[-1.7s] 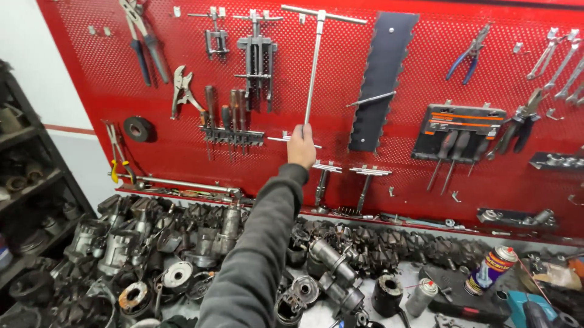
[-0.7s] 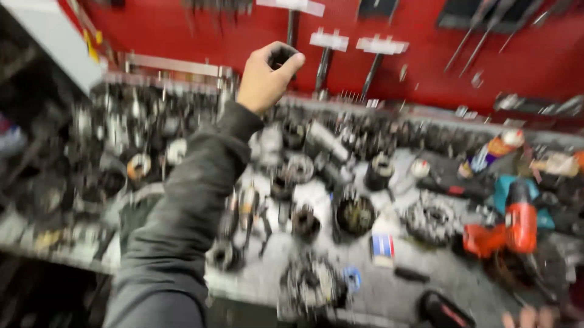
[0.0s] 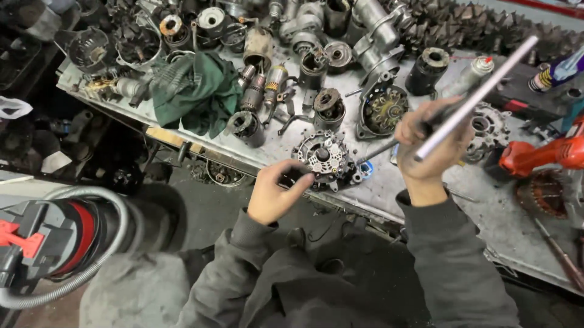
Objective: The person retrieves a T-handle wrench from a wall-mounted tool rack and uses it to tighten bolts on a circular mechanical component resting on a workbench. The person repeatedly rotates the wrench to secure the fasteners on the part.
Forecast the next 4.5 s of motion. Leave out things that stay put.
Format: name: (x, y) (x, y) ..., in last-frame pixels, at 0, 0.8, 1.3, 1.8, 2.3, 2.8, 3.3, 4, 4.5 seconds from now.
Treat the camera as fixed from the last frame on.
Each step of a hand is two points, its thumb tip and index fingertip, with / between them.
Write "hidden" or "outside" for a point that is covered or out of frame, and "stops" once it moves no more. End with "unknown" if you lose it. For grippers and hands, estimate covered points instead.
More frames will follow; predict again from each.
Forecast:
T-handle wrench with dark shaft: (447, 117) (403, 109) (379, 143) (382, 148) (351, 152) (374, 160) (366, 175) (380, 154) (377, 162)
round alternator housing with rectifier plate: (323, 159) (310, 156) (311, 159) (309, 163) (313, 165) (314, 167) (313, 162) stops
left hand: (311, 178)/(307, 170) (371, 160)/(357, 140) (366, 176)/(355, 152) (359, 173)/(349, 160) (348, 183)/(349, 162) (347, 193)/(342, 181) (349, 190)/(346, 181) (350, 183)/(344, 179) (347, 184)/(344, 176)
right hand: (472, 110)/(431, 122) (378, 119)/(380, 111) (353, 155)/(361, 144) (345, 163)/(353, 147) (366, 147)/(369, 90) (380, 151)/(379, 116) (364, 172)/(349, 137) (370, 144)/(394, 123) (361, 155)/(382, 101)

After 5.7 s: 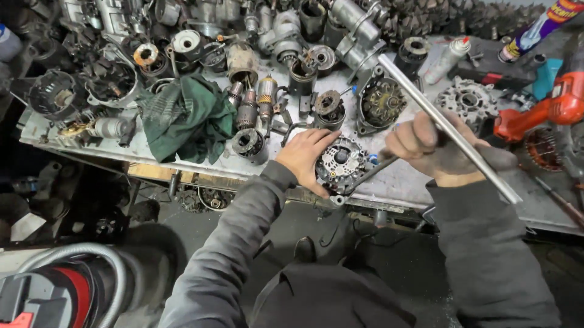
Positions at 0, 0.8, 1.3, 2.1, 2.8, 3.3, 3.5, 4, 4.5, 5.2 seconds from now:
T-handle wrench with dark shaft: (424, 141) (443, 126) (378, 127) (406, 150) (402, 161) (397, 164) (388, 168) (381, 153) (395, 149) (408, 158)
left hand: (325, 197)/(339, 133) (319, 197)/(315, 144) (350, 187)/(341, 165) (375, 191)/(363, 160) (358, 189)/(363, 170) (346, 207)/(351, 158) (349, 203)/(352, 162) (357, 199)/(353, 186) (357, 193)/(355, 180) (354, 195)/(354, 184)
right hand: (491, 141)/(429, 145) (527, 99)/(499, 88) (375, 107)/(360, 106) (364, 151)/(384, 147) (371, 160)/(374, 136) (401, 158)/(398, 126) (427, 165)/(400, 129) (382, 145)/(382, 137) (380, 156)/(394, 149) (472, 125)/(431, 167)

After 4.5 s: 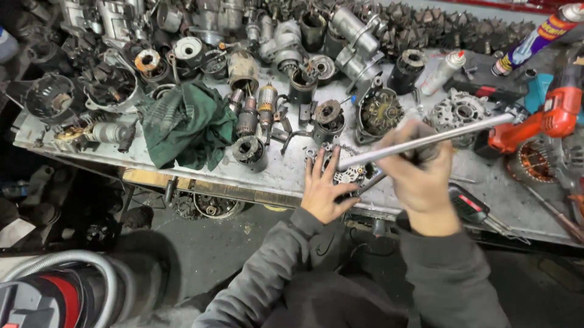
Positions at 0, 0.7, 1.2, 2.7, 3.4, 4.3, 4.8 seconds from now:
T-handle wrench with dark shaft: (401, 159) (414, 168) (414, 166) (410, 153) (402, 154) (403, 155) (407, 169)
right hand: (388, 165)/(400, 159) (476, 138)/(435, 177) (454, 149)/(430, 168) (404, 138)/(409, 139) (425, 158)/(415, 122) (470, 151)/(407, 144) (459, 147)/(438, 161)

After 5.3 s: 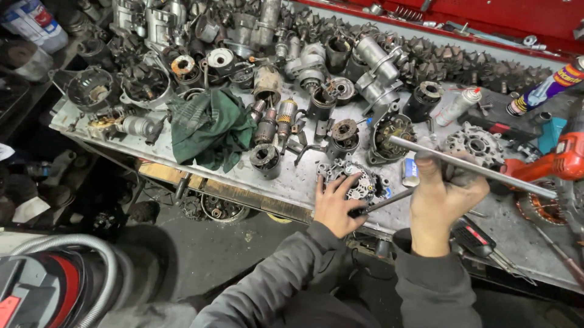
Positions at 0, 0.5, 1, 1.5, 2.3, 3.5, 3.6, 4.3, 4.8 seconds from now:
T-handle wrench with dark shaft: (433, 182) (435, 185) (416, 182) (421, 179) (425, 164) (438, 175) (436, 177) (425, 167) (408, 174)
left hand: (365, 220)/(364, 209) (361, 221)/(362, 209) (360, 226)/(364, 211) (354, 214)/(353, 178) (345, 217)/(331, 152) (401, 218)/(388, 189) (402, 214)/(388, 192) (387, 210)/(384, 194) (383, 205)/(392, 190)
right hand: (436, 166)/(428, 172) (486, 170)/(459, 185) (435, 171)/(427, 129) (426, 156)/(435, 134) (417, 149)/(447, 129) (437, 136)/(467, 159) (432, 137)/(465, 161) (412, 166)/(432, 146) (423, 211)/(436, 191)

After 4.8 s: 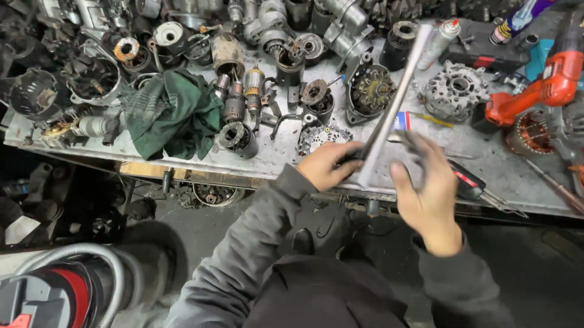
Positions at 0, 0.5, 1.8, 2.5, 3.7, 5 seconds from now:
T-handle wrench with dark shaft: (383, 128) (403, 137) (402, 143) (404, 146) (390, 138) (398, 139)
left hand: (361, 165)/(368, 148) (371, 173)/(359, 152) (346, 185)/(343, 153) (348, 186)/(344, 154) (348, 190)/(347, 158) (339, 190)/(320, 129)
right hand: (398, 166)/(410, 142) (370, 155)/(386, 145) (398, 122)/(403, 122) (399, 132)/(409, 137) (412, 127)/(407, 121) (428, 139)/(414, 100)

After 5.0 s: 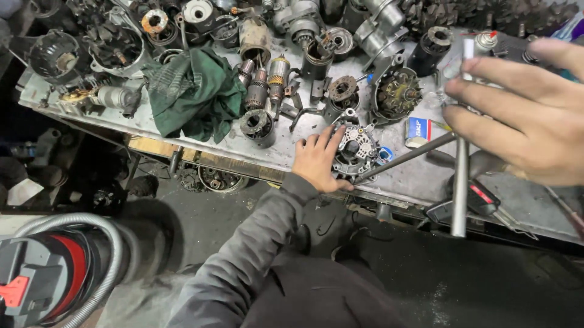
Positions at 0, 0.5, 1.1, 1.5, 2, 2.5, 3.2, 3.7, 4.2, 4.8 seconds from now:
T-handle wrench with dark shaft: (433, 145) (447, 134) (442, 126) (453, 99) (448, 108) (486, 136) (420, 102) (422, 114) (438, 133) (435, 142)
left hand: (351, 189)/(340, 125) (350, 184)/(334, 120) (325, 187)/(367, 124) (377, 178)/(333, 116) (341, 185)/(372, 125) (342, 191)/(346, 125) (388, 172)/(371, 126) (389, 159)/(396, 139) (402, 173)/(388, 151) (397, 166)/(396, 152)
right hand: (465, 148)/(458, 106) (452, 113)/(472, 119) (510, 145)/(456, 127) (474, 86)/(483, 75) (426, 111)/(429, 104) (556, 92)/(539, 90) (438, 100)/(449, 65) unknown

